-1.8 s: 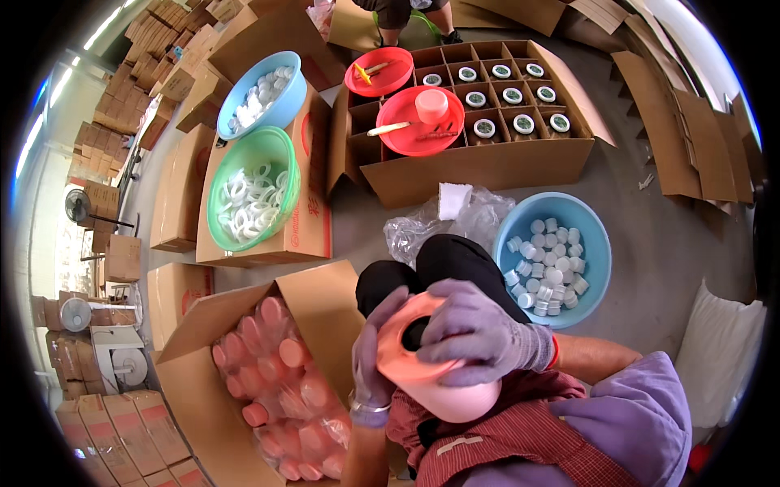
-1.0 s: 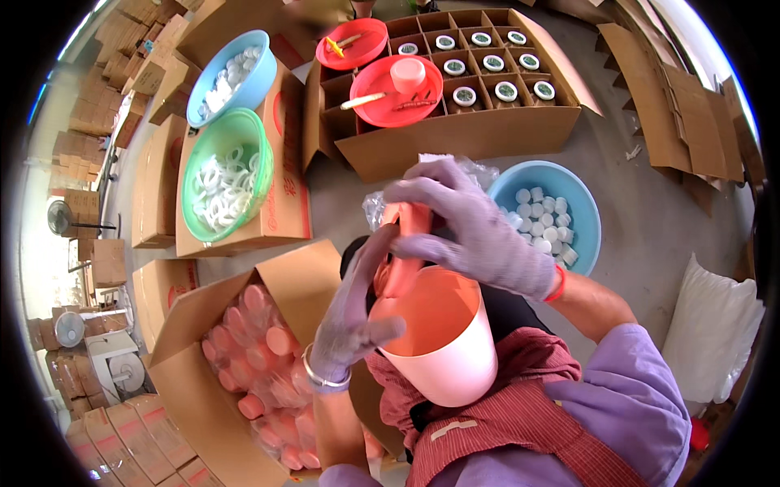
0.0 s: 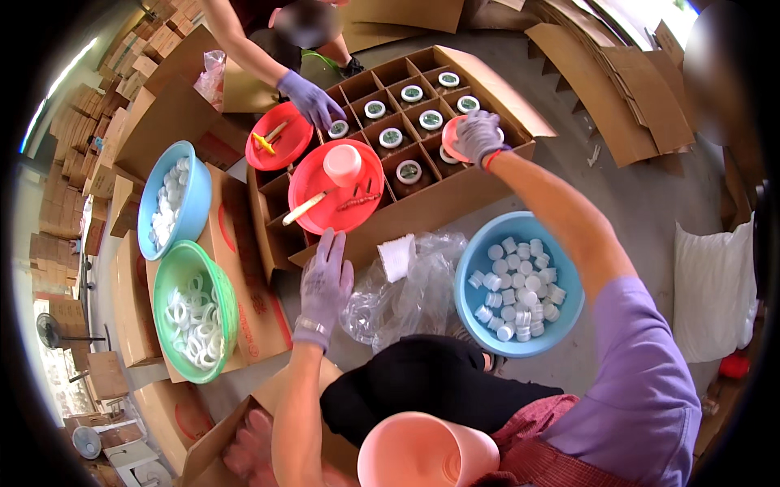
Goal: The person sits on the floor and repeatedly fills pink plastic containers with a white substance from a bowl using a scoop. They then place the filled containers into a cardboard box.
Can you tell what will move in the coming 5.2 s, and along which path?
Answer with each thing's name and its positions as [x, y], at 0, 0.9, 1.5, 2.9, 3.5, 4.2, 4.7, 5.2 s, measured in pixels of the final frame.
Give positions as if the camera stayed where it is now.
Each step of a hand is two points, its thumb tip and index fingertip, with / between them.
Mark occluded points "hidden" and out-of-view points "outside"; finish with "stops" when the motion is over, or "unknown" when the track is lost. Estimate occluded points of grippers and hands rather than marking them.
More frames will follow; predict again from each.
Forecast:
pink thermos shell: [427, 455] [427, 455] [427, 455] [365, 465] [446, 452] outside outside [505, 448]
pink thermos base with black plug: [463, 139] [483, 165] [520, 223] [520, 223] [471, 137] outside outside [528, 481]
silver glass liner: [408, 175] [363, 190] [367, 436] [410, 446] [420, 448] [417, 479] hidden hidden
left hand: [348, 266]/[343, 240] [311, 241]/[343, 226] [312, 434]/[298, 374] [363, 472]/[350, 450] [425, 462]/[408, 435] [406, 452]/[358, 407] [437, 480]/[414, 446] [446, 431]/[455, 421]
right hand: [450, 139]/[459, 132] [390, 183]/[366, 135] [511, 455]/[455, 399] outside [468, 134]/[448, 122] [376, 383]/[367, 381] [406, 445]/[380, 447] [535, 404]/[534, 370]

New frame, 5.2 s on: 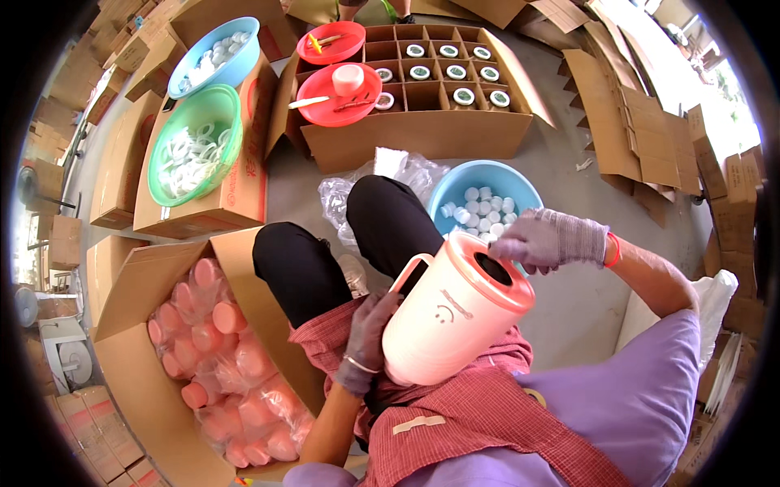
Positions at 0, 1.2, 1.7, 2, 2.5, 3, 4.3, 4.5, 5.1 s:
pink thermos shell: [451, 314] [404, 237] [355, 236] [290, 239] [281, 278] [285, 273] [310, 290] [270, 262] [264, 212]
pink thermos base with black plug: [490, 270] [497, 204] [442, 139] [325, 148] [270, 221] [302, 215] hidden hidden hidden
red T-handle wrench: [353, 103] [353, 103] [353, 103] [353, 103] [340, 101] [337, 209] [359, 105] stops
white stopper: hidden hidden hidden hidden hidden hidden hidden [441, 193] [377, 170]
left hand: [392, 297]/[402, 295] [356, 245]/[359, 227] [280, 236]/[287, 217] [218, 255]/[226, 249] [223, 267]/[232, 263] [238, 249]/[249, 249] [279, 320]/[283, 322] [258, 311]/[267, 307] [261, 287]/[275, 270]
right hand: [490, 262]/[492, 247] [433, 161]/[405, 160] [397, 199]/[368, 138] [317, 185]/[291, 150] [347, 108]/[350, 108] [340, 210]/[316, 195] [458, 221]/[454, 207] [442, 203]/[445, 183] [344, 194]/[349, 132]

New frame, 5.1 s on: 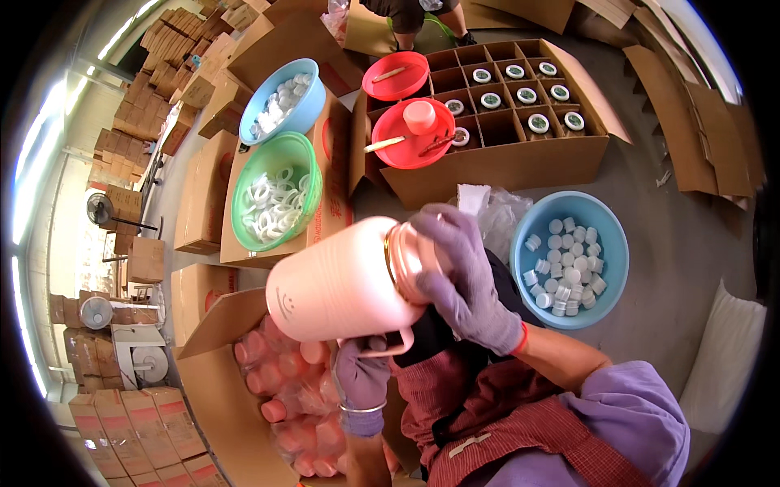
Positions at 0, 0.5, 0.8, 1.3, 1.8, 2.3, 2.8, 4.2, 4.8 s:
pink thermos shell: [347, 282] [344, 254] [345, 266] [361, 279] [472, 374] stops
white stopper: [458, 219] [394, 203] [374, 213] hidden hidden hidden hidden hidden hidden
pink cup lid: [419, 117] [424, 113] [372, 126] [399, 201] [442, 331] [434, 326] stops
clear plastic bag: hidden hidden hidden hidden [282, 404] [289, 371] [202, 272] [338, 307] [402, 276]
left hand: [346, 341]/[360, 328] [340, 289]/[350, 275] [343, 300]/[348, 287] [350, 320]/[346, 301] [383, 383]/[385, 368] [294, 369]/[291, 371] [161, 252]/[161, 234] [318, 326]/[326, 302] [406, 362]/[404, 338]
right hand: [420, 279]/[421, 219] [415, 127]/[421, 98] [382, 134]/[374, 101] [380, 184]/[356, 204] [432, 331]/[428, 303] [424, 265]/[408, 260] [313, 304]/[263, 258] [496, 201]/[501, 197] [495, 301]/[501, 282]

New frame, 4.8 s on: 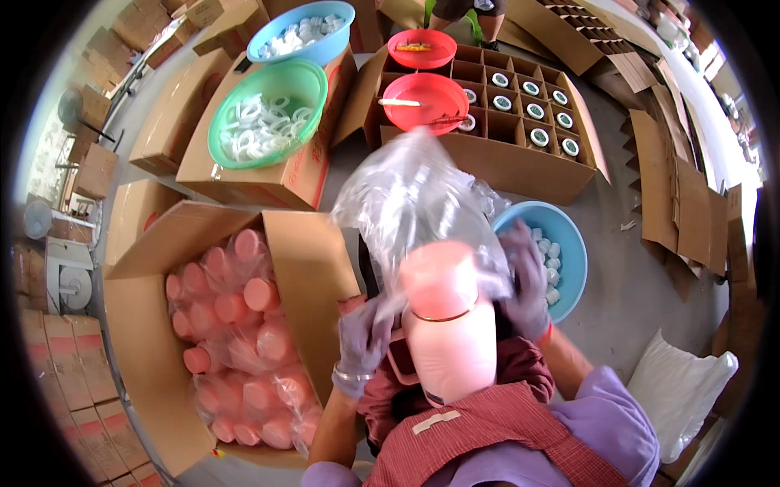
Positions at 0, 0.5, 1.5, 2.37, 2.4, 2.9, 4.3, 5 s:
pink thermos shell: [451, 345] [429, 349] [219, 353] [203, 319] [203, 319] hidden hidden hidden
pink cup lid: [439, 279] [416, 282] [207, 350] [201, 316] [201, 316] hidden hidden hidden
clear plastic bag: [417, 213] [421, 321] [216, 353] [204, 320] [204, 320] hidden hidden hidden
pink thermos shell: [214, 357] [214, 357] hidden [220, 355] [212, 355] [228, 316] [458, 255] [391, 223]
pink cup lid: [197, 359] [197, 359] hidden [207, 359] [198, 358] [174, 263] [430, 88] [430, 88]
knife with pale handle: [400, 102] [400, 102] [400, 102] [400, 102] [400, 102] [400, 102] [389, 113] [468, 113]
left hand: [387, 314]/[384, 289] [385, 358]/[384, 336] [248, 362]/[249, 365] [214, 369]/[210, 369] [210, 371]/[205, 369] [175, 295]/[171, 278] [444, 301]/[424, 257] [354, 297]/[310, 205]
right hand: [490, 267]/[500, 250] [506, 393]/[505, 382] [284, 321]/[266, 304] [287, 308]/[264, 292] [286, 308]/[263, 293] [156, 281]/[155, 190] [391, 114]/[394, 112] [481, 129]/[458, 116]

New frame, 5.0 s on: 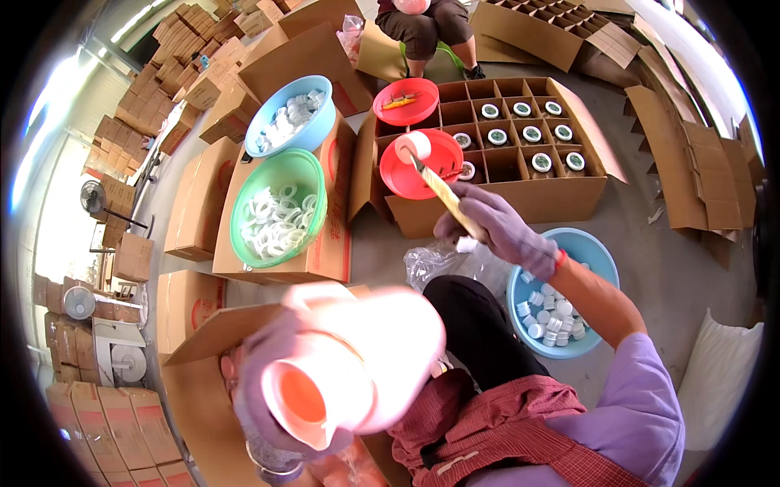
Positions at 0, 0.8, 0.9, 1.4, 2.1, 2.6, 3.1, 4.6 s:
pink thermos shell: [360, 359] [353, 337] [351, 337] [360, 346] [360, 348] [317, 310] [442, 290] [452, 384]
knife with pale handle: [445, 195] [458, 354] [458, 358] [481, 395] [454, 425] [445, 229] [403, 181] [403, 181]
pink thermos base with black plug: hidden hidden hidden hidden hidden hidden [444, 196] [467, 219]
left hand: [352, 402]/[305, 346] [422, 357]/[407, 336] [419, 355]/[408, 337] [421, 369]/[399, 354] [409, 366]/[362, 361] [303, 350]/[262, 330] [396, 383]/[388, 357] [463, 263]/[483, 230]
right hand: [462, 205]/[440, 194] [473, 361]/[469, 351] [474, 362]/[471, 356] [456, 400]/[456, 409] [429, 397]/[403, 420] [422, 207]/[425, 216] [475, 205]/[459, 201] [479, 218]/[463, 207]

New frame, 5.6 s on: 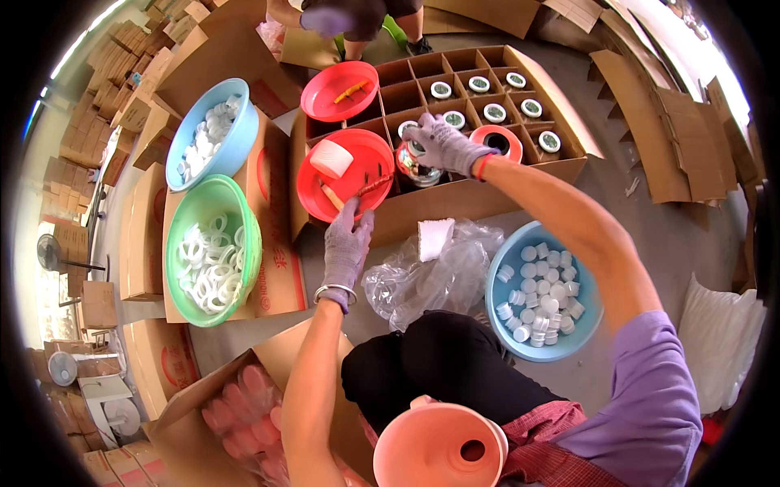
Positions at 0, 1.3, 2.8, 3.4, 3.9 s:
pink thermos shell: [440, 448] outside [449, 453] [460, 468] [464, 462]
pink thermos base with black plug: [496, 145] [496, 145] [360, 268] [412, 418] [446, 407]
silver glass liner: [418, 162] hidden [444, 452] hidden hidden
left hand: [370, 212]/[361, 203] [387, 485]/[365, 466] [331, 338]/[335, 275] [427, 475]/[431, 434] [386, 453]/[401, 420]
right hand: [415, 157]/[407, 141] outside/[446, 484] [407, 299]/[375, 257] [428, 335]/[418, 332] [464, 433]/[432, 409]

